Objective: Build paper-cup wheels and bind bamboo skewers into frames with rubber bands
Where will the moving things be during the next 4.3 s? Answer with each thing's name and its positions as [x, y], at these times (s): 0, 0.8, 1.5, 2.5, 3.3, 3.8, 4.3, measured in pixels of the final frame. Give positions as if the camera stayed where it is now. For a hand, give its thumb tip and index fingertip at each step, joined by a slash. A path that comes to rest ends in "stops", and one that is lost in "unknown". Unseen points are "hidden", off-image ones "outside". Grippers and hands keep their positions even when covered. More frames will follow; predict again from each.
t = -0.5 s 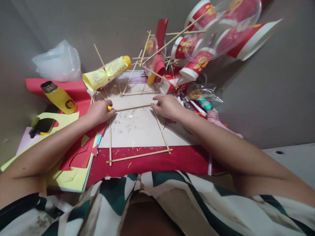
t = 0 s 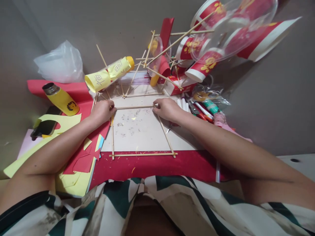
left hand: [114, 109]/[113, 110] [112, 104]/[112, 103] [107, 109]/[111, 105] [116, 130]/[119, 122] [95, 107]/[93, 106] [94, 102]/[93, 106] unknown
right hand: [154, 109]/[153, 107] [165, 101]/[164, 98] [151, 114]/[150, 105] [154, 142]/[149, 130] [137, 148]/[132, 142] [125, 129]/[123, 126] [108, 115]/[110, 121]

